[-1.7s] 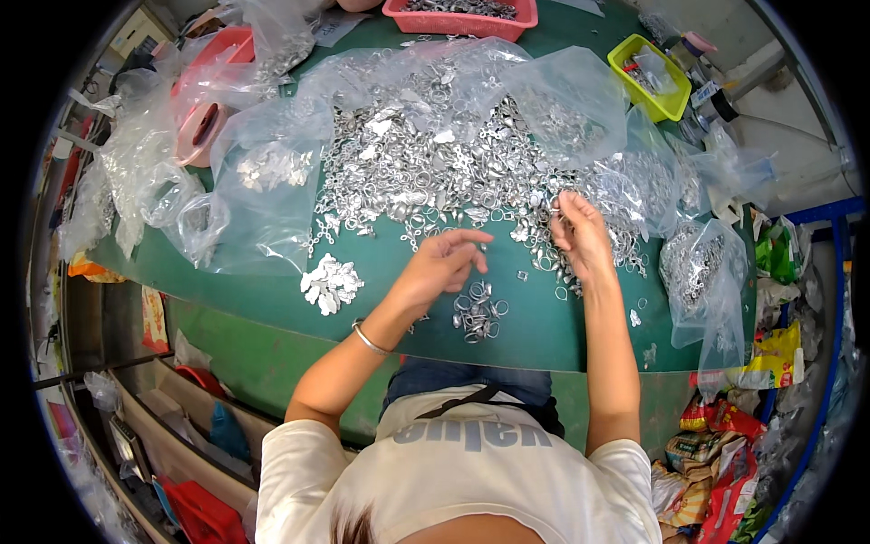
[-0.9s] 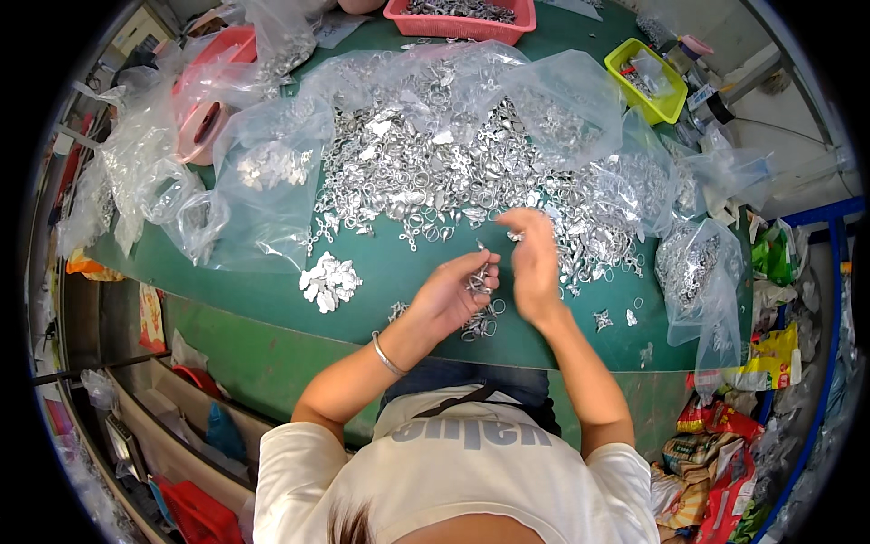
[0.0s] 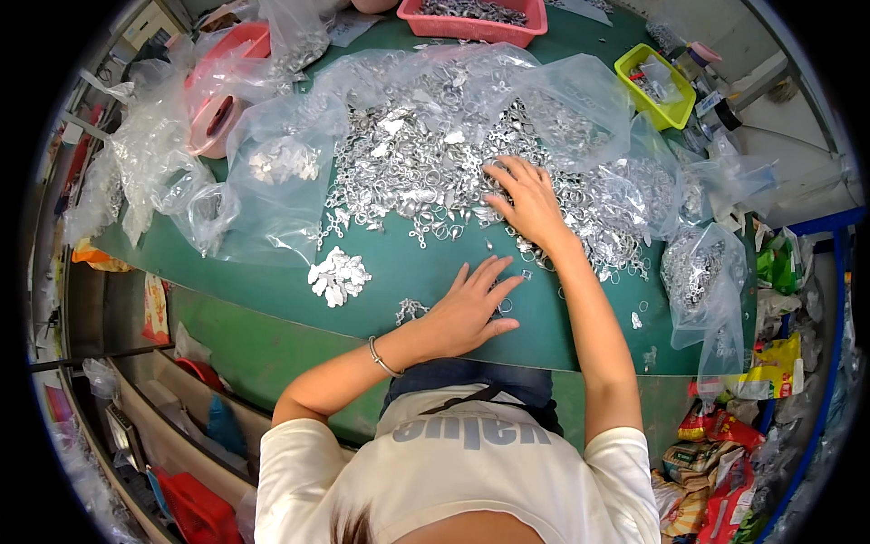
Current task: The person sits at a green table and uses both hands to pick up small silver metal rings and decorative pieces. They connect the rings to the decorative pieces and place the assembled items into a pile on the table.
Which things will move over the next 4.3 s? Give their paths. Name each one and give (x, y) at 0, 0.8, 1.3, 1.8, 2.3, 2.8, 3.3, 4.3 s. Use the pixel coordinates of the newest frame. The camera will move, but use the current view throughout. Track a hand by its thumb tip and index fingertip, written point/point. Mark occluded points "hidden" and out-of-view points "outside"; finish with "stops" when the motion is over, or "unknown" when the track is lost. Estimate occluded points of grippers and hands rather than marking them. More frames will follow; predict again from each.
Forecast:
interlocked silver rings: hidden hidden (489, 190) (505, 223) (514, 239) (517, 250) (520, 260) (520, 278)
left hand: (509, 324)/(518, 276) (482, 173)/(486, 167) (480, 186)/(484, 181) (493, 222)/(496, 215) (501, 244)/(506, 229) (497, 254)/(498, 246) (504, 262)/(504, 263) (487, 280)/(482, 280)
right hand: (498, 190)/(496, 166) (543, 187)/(553, 179) (551, 199)/(556, 187) (508, 231)/(508, 221) (520, 236)/(518, 229) (523, 256)/(530, 240) (520, 274)/(529, 258) (523, 280)/(524, 271)

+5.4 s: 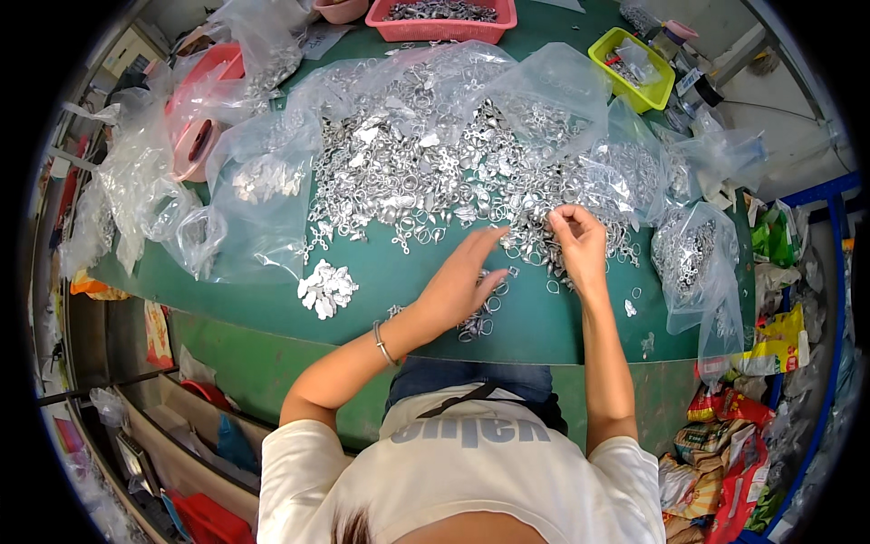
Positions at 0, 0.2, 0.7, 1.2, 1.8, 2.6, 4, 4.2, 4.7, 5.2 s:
interlocked silver rings: (551, 224) (520, 237) (514, 246) (517, 262) (502, 267) (506, 263) hidden hidden hidden hidden
small silver ring: hidden hidden hidden hidden hidden hidden hidden hidden (565, 228) (544, 256)
left hand: (502, 272)/(510, 236) (509, 257)/(512, 217) (498, 252)/(504, 233) (493, 271)/(496, 253) (487, 258)/(493, 253) (489, 268)/(495, 251) (468, 259)/(473, 252) (476, 275)/(480, 259) (506, 325)/(506, 287) (483, 300)/(488, 273)
right hand: (548, 217)/(547, 219) (528, 233)/(522, 236) (520, 261)/(519, 236) (513, 274)/(518, 251) (512, 275)/(508, 257) (510, 269)/(508, 250) (551, 213)/(554, 197) (556, 215)/(560, 208) (557, 222)/(565, 222) (548, 254)/(544, 256)

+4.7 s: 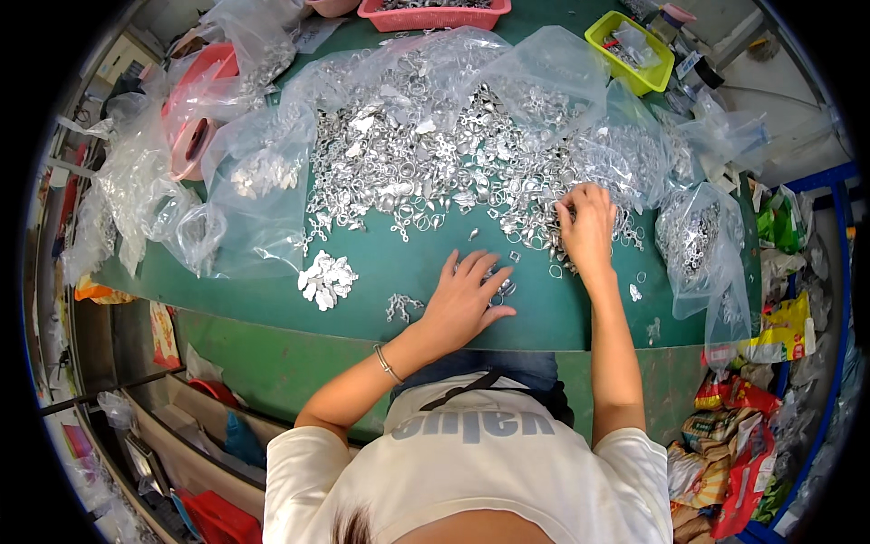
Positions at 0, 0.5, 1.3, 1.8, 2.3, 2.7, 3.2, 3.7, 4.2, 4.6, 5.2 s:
small silver ring: (565, 212) (545, 241) hidden hidden hidden hidden hidden hidden hidden hidden hidden
silver ring with linked decorative piece: hidden hidden hidden hidden (600, 240) (592, 239) (539, 267) (529, 276) stops
left hand: (508, 312)/(507, 272) (484, 287)/(488, 259) (508, 311)/(511, 280) (515, 313)/(523, 283) (507, 310)/(514, 289) (502, 301)/(510, 280) (522, 281)/(523, 269) (515, 272)/(520, 262) (512, 275)/(519, 267) (508, 266)/(520, 261) (516, 280)/(532, 272)
right hand: (557, 206)/(565, 205) (549, 238)/(545, 240) (579, 224)/(582, 221) (571, 269)/(574, 259) (606, 241)/(604, 241) (602, 235)/(593, 235) (550, 263)/(540, 261) (543, 262)/(531, 272) (536, 273)/(542, 280) (533, 274)/(542, 265) (537, 283)/(543, 277)

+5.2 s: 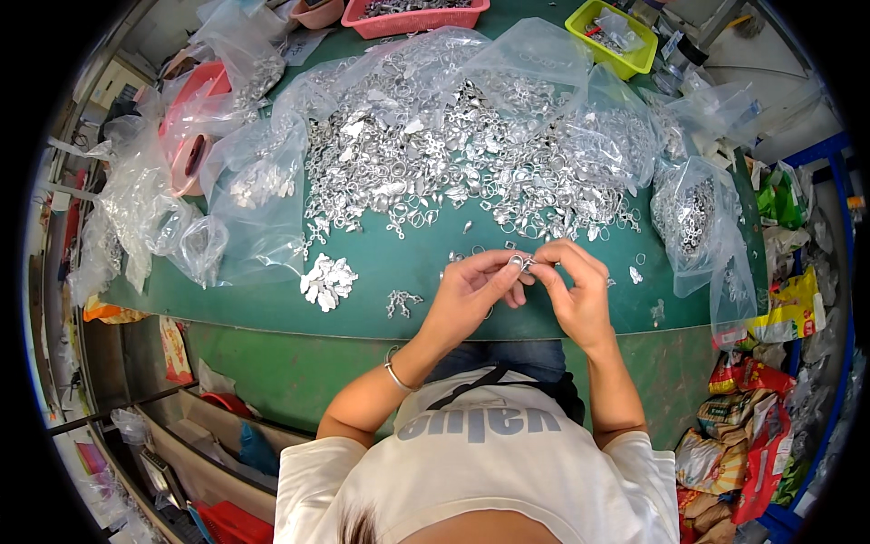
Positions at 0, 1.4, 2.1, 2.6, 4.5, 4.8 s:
silver ring with linked decorative piece: (521, 264) (514, 261) (522, 253) (522, 280) (517, 281) (511, 292)
left hand: (510, 267)/(527, 258) (508, 265)/(512, 253) (508, 261)/(514, 249) (524, 300)/(531, 265) (501, 290)/(504, 274) (504, 304)/(520, 273)
right hand: (532, 268)/(537, 262) (524, 269)/(522, 262) (525, 260)/(532, 249) (531, 282)/(534, 276) (522, 292)/(523, 292) (522, 290)/(519, 286)

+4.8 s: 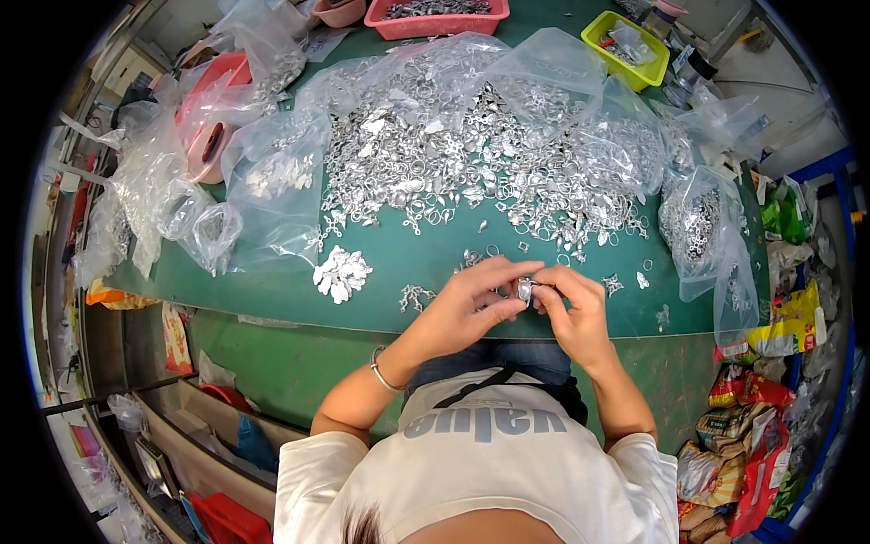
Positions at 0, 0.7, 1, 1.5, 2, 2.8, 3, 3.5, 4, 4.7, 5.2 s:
left hand: (518, 299)/(534, 270) (520, 324)/(530, 281) (527, 328)/(527, 292) (526, 316)/(524, 288) (521, 310)/(533, 288) (519, 300)/(532, 283) (524, 296)/(532, 270) (526, 309)/(529, 276) (527, 310)/(526, 280) (522, 300)/(526, 283) (524, 293)/(524, 273)
right hand: (535, 288)/(532, 283) (533, 303)/(531, 295) (536, 305)/(535, 296) (527, 312)/(523, 295) (534, 305)/(538, 300) (540, 297)/(542, 295) (549, 284)/(541, 292) (542, 292)/(538, 298) (533, 303)/(530, 294) (535, 306)/(529, 295) (534, 293)/(531, 289)

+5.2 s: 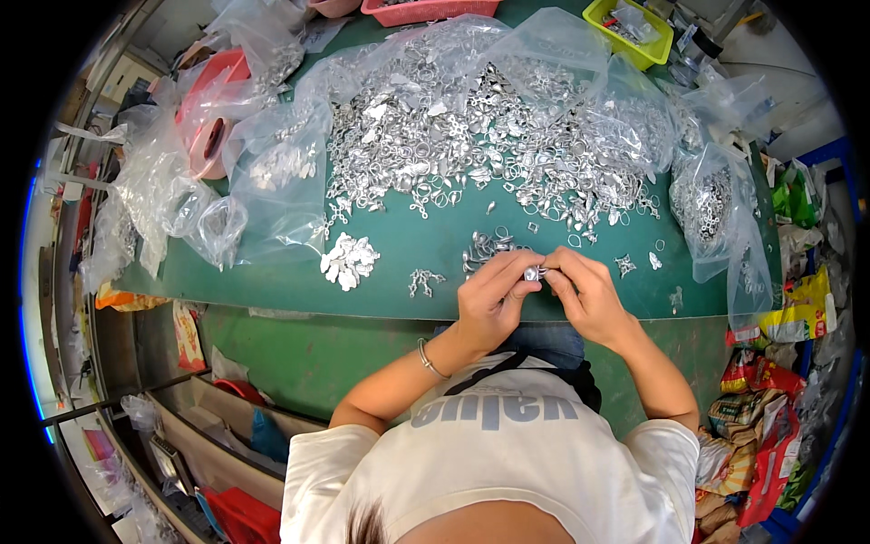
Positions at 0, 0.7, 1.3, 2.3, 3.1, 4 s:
silver ring with linked decorative piece: (534, 273) (530, 261) (540, 263) (765, 203) hidden hidden
left hand: (535, 275)/(534, 254) (527, 255)/(534, 250) (538, 266)/(543, 251) (550, 249)/(558, 234) (532, 207)/(543, 182) (536, 183)/(552, 164)
right hand: (544, 274)/(542, 270) (542, 269)/(544, 265) (552, 267)/(554, 268) (771, 203)/(767, 204) (607, 226)/(606, 207) (570, 189)/(578, 180)

